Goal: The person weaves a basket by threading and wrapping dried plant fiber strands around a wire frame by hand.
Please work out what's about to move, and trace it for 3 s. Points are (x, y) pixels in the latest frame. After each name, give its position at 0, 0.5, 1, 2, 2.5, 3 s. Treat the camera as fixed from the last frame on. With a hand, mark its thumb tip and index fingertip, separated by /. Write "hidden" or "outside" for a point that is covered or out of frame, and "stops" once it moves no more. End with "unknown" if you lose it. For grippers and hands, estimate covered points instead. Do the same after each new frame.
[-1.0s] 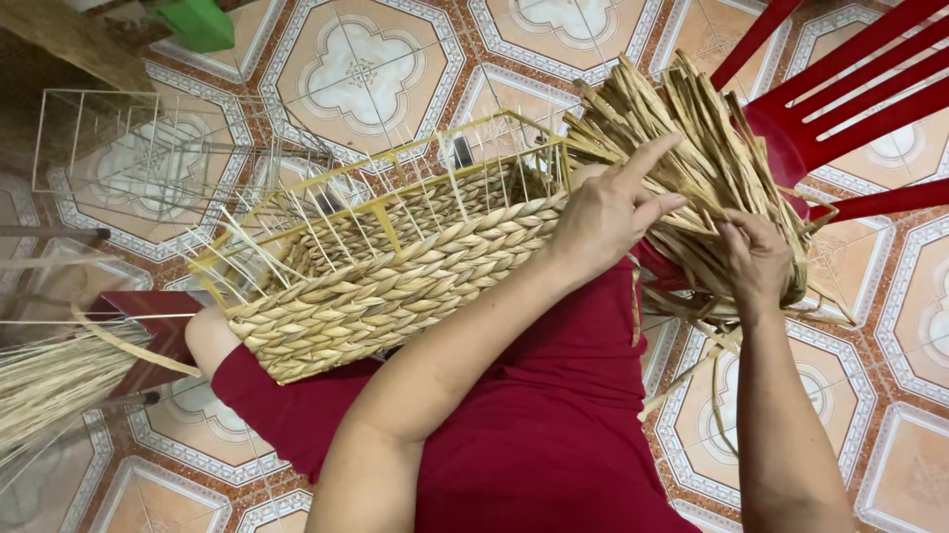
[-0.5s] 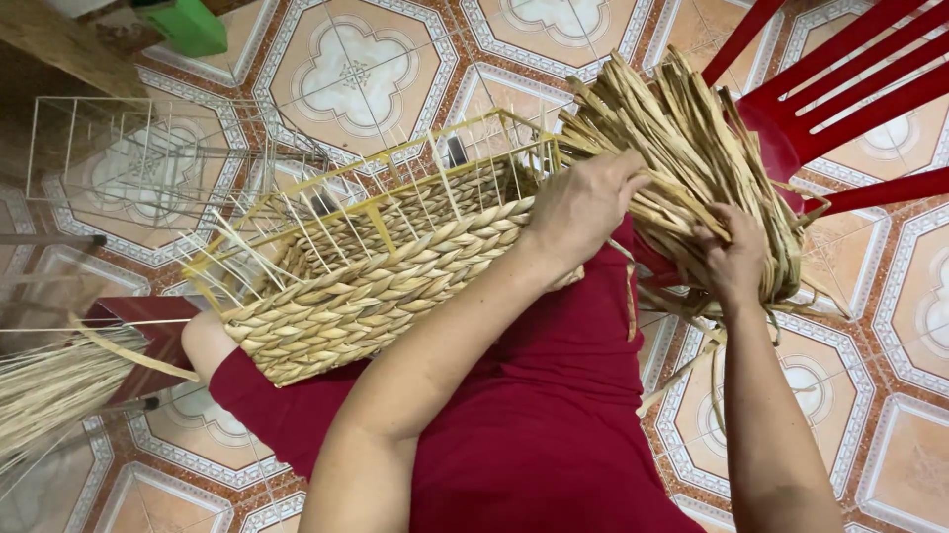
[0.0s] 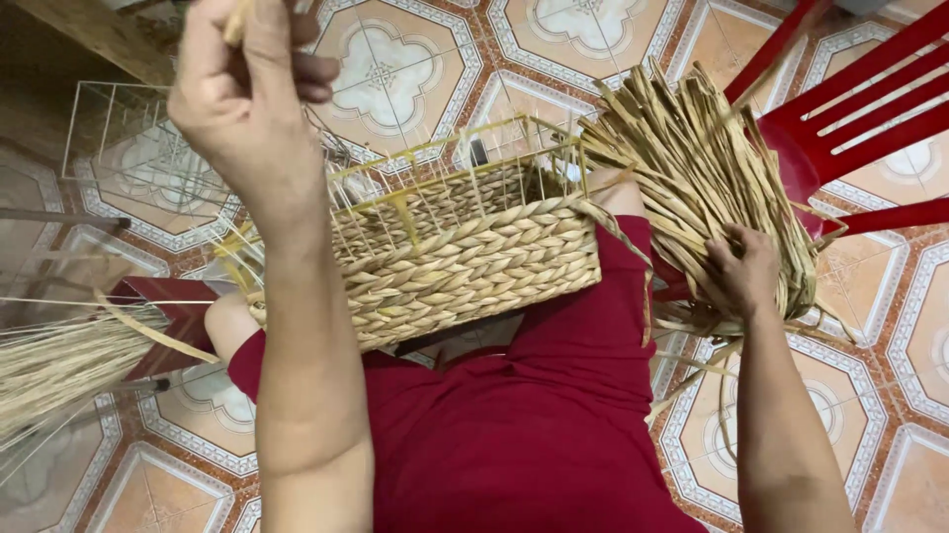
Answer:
dried plant fiber strand: (237, 21) (643, 197) (695, 246) (717, 242) (722, 217) (733, 219)
dried plant fiber strand: (647, 269) (647, 269) (657, 260) (670, 247) stops
left hand: (284, 12)/outside (548, 253)/(577, 230) (557, 239)/(561, 219) (561, 181)/(563, 206) (556, 180)/(568, 203) (566, 183)/(573, 199)
right hand: (714, 241)/(730, 229) (606, 270)/(626, 219) (579, 240)/(586, 216) (601, 178)/(600, 170) (588, 188)/(581, 179) (614, 213)/(614, 205)

